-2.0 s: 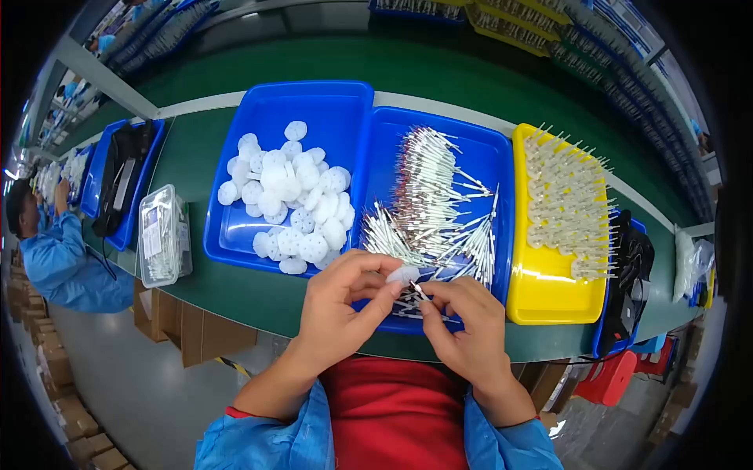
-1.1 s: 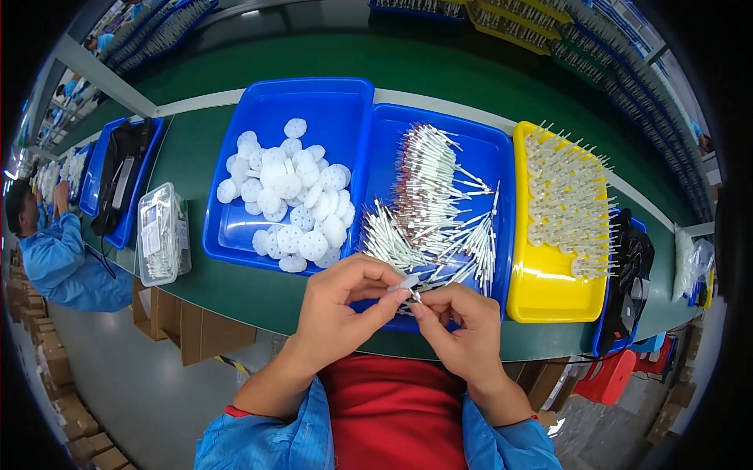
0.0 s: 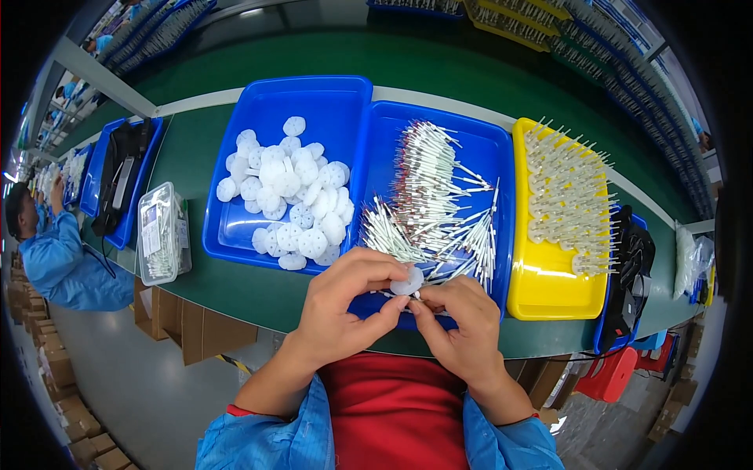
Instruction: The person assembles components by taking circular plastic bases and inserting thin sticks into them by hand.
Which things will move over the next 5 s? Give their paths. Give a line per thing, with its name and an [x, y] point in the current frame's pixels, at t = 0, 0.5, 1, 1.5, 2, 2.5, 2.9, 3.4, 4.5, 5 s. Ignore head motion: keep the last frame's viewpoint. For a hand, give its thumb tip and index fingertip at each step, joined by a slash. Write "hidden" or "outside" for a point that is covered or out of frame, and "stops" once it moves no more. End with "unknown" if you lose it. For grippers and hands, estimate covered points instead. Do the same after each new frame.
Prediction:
white round plastic base: [407, 280] [401, 275] [397, 269] [402, 276] [402, 271] [401, 275] [404, 281] [405, 281] [389, 262] [401, 269]
thin white stick: [416, 296] [414, 307] [401, 299] [404, 305] [406, 309] [400, 309] [413, 315] [411, 319] [389, 298] [398, 308]
thin white stick: hidden hidden [432, 289] [419, 287] [422, 285] [418, 289] [416, 293] [413, 291] [400, 296] [405, 304]
left hand: [399, 300]/[403, 269] [395, 293]/[397, 272] [383, 278]/[384, 258] [388, 285]/[393, 260] [389, 285]/[397, 262] [387, 290]/[397, 270] [400, 295]/[399, 277] [399, 294]/[397, 282] [382, 274]/[381, 260] [385, 280]/[390, 259]
right hand: [412, 307]/[419, 296] [440, 300]/[439, 287] [432, 300]/[433, 284] [419, 299]/[425, 286] [427, 297]/[425, 286] [419, 302]/[419, 289] [415, 304]/[416, 296] [412, 302]/[415, 296] [432, 300]/[432, 286] [420, 300]/[421, 286]

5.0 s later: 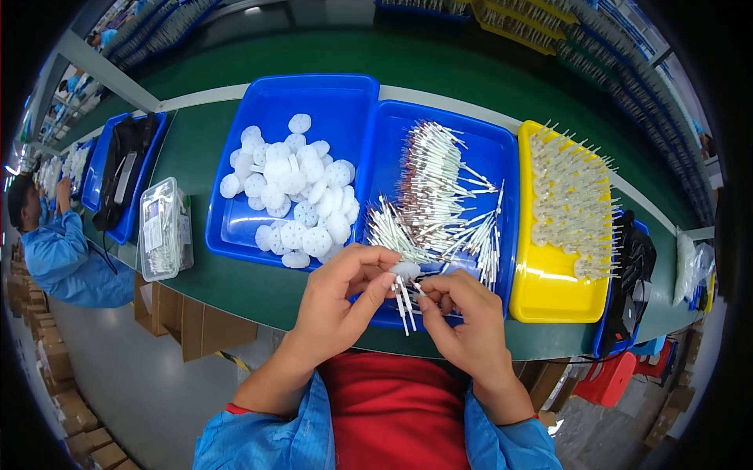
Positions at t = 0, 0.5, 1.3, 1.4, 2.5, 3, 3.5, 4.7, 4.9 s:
white round plastic base: [405, 270] [402, 273] [403, 274] [403, 275] [402, 287] [401, 284] [406, 289] [393, 272] [396, 271]
thin white stick: [401, 309] [409, 309] [407, 311] [408, 310] [407, 325] [408, 326] [409, 327] [372, 300] [383, 302]
thin white stick: [408, 305] [414, 307] [409, 307] [410, 308] [408, 323] hidden hidden [377, 296] [388, 299]
thin white stick: [420, 290] [420, 292] [418, 293] [419, 294] [412, 298] [409, 302] [412, 306] [381, 306] [396, 308]
left hand: [389, 281]/[394, 260] [392, 289]/[398, 268] [388, 287]/[396, 268] [388, 288]/[397, 268] [398, 301]/[396, 286] [396, 303]/[404, 280] [401, 301]/[409, 282] [376, 270]/[381, 243] [378, 274]/[382, 244]
right hand: [423, 302]/[424, 288] [424, 309]/[423, 290] [421, 307]/[419, 291] [421, 307]/[420, 291] [408, 310]/[414, 301] [404, 313]/[411, 298] [410, 316]/[417, 301] [447, 299]/[461, 292] [442, 296]/[451, 278]

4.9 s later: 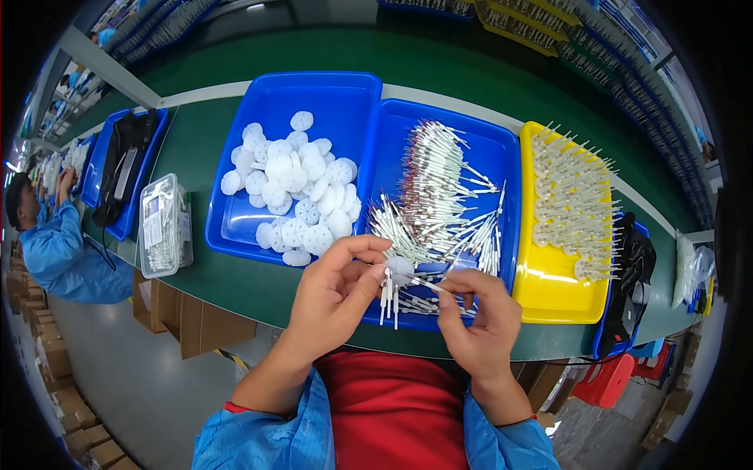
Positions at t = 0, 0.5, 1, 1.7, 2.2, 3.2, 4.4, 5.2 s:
white round plastic base: [398, 269] [400, 267] [405, 273] [409, 282] [408, 279] [389, 262] [405, 272] [403, 270]
thin white stick: [384, 301] [400, 308] [411, 308] [413, 321] [405, 314] [389, 299] [400, 314] [398, 314]
thin white stick: [389, 297] [407, 305] [415, 306] [418, 322] [411, 313] [396, 293] [407, 311] [405, 310]
thin white stick: [397, 307] [414, 308] [419, 306] [420, 324] [414, 316] [401, 299] [410, 314] [409, 314]
thin white stick: [433, 287] [425, 288] [424, 289] [418, 294] [417, 297] [403, 293] [422, 310] [421, 308]
left hand: [379, 272]/[384, 243] [384, 279]/[391, 254] [391, 290]/[401, 269] [405, 294]/[400, 282] [408, 298]/[404, 280] [383, 272]/[380, 259] [390, 280]/[395, 258] [386, 280]/[395, 259]
right hand: [443, 295]/[453, 278] [433, 303]/[427, 282] [425, 304]/[423, 284] [415, 305]/[420, 300] [413, 305]/[421, 297] [431, 301]/[435, 292] [430, 293]/[441, 282] [424, 302]/[431, 286]

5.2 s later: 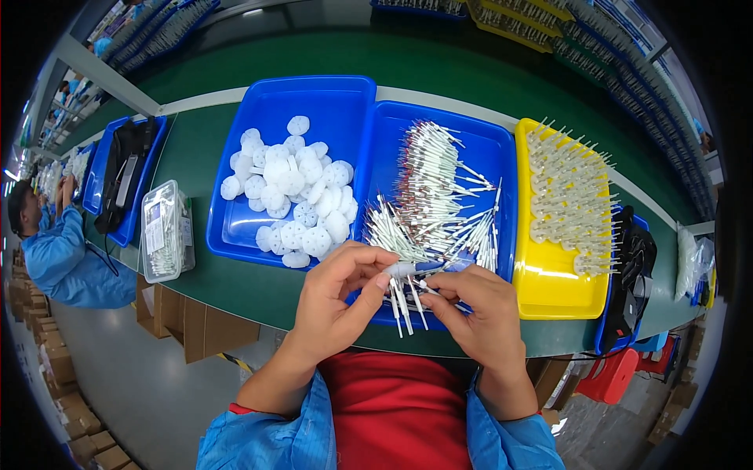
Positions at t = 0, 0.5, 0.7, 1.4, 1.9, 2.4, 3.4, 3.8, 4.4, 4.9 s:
thin white stick: [397, 313] [401, 315] [412, 311] [411, 307] [410, 308] [410, 309] hidden hidden hidden hidden
thin white stick: [428, 289] [429, 291] [425, 287] [423, 286] [423, 288] [421, 287] [416, 285] [414, 282] [411, 289] [411, 292]
left hand: [384, 279]/[392, 259] [389, 283]/[395, 265] [391, 285]/[397, 266] [393, 287]/[398, 269] [393, 287]/[398, 269] [392, 286]/[397, 268] [402, 290]/[398, 274] [402, 287]/[396, 274] [398, 294]/[400, 270] [396, 296]/[396, 279]

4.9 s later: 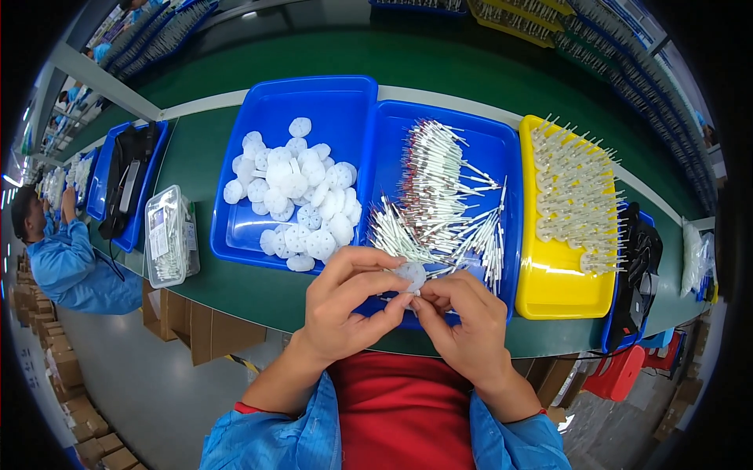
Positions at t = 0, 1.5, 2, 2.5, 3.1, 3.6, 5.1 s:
white round plastic base: [409, 277] [575, 264] stops
white round plastic base: hidden [318, 241] [407, 270] [416, 274] [414, 273] [414, 281] [418, 280]
thin white stick: hidden [490, 291] [460, 280] [426, 289] [431, 290] [427, 293] [427, 297]
left hand: [401, 298]/[401, 281] [337, 244]/[331, 229] [403, 280]/[401, 256] [404, 283]/[410, 261] [408, 288]/[410, 268] [414, 294]/[410, 276] [417, 298]/[415, 278]
right hand: [415, 301]/[423, 292] [498, 296]/[507, 280] [470, 294]/[473, 287] [431, 301]/[433, 286] [434, 305]/[434, 288] [423, 303]/[429, 295] [423, 305]/[429, 296]

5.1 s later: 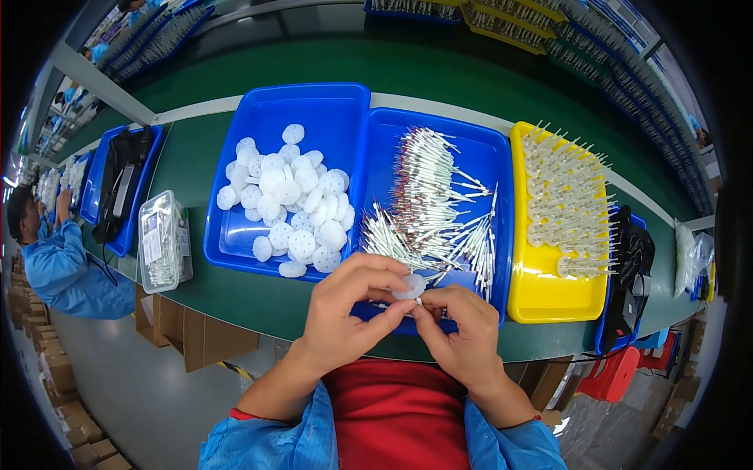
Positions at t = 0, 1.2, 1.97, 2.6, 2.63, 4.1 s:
white round plastic base: [409, 286] [388, 270] [405, 279] [404, 292] [404, 292] [390, 274]
thin white stick: [419, 302] [393, 295] [413, 313] [415, 329] [415, 329] [394, 311]
thin white stick: hidden [425, 300] [424, 296] [416, 300] [416, 300] [404, 305]
left hand: [409, 303]/[407, 284] [377, 276]/[377, 248] [395, 293]/[402, 273] [402, 301]/[396, 290] [403, 302]/[396, 290] [382, 284]/[381, 271]
right hand: [414, 311]/[420, 301] [430, 307]/[433, 298] [423, 310]/[427, 295] [414, 311]/[421, 308] [414, 310]/[421, 307] [432, 309]/[437, 298]

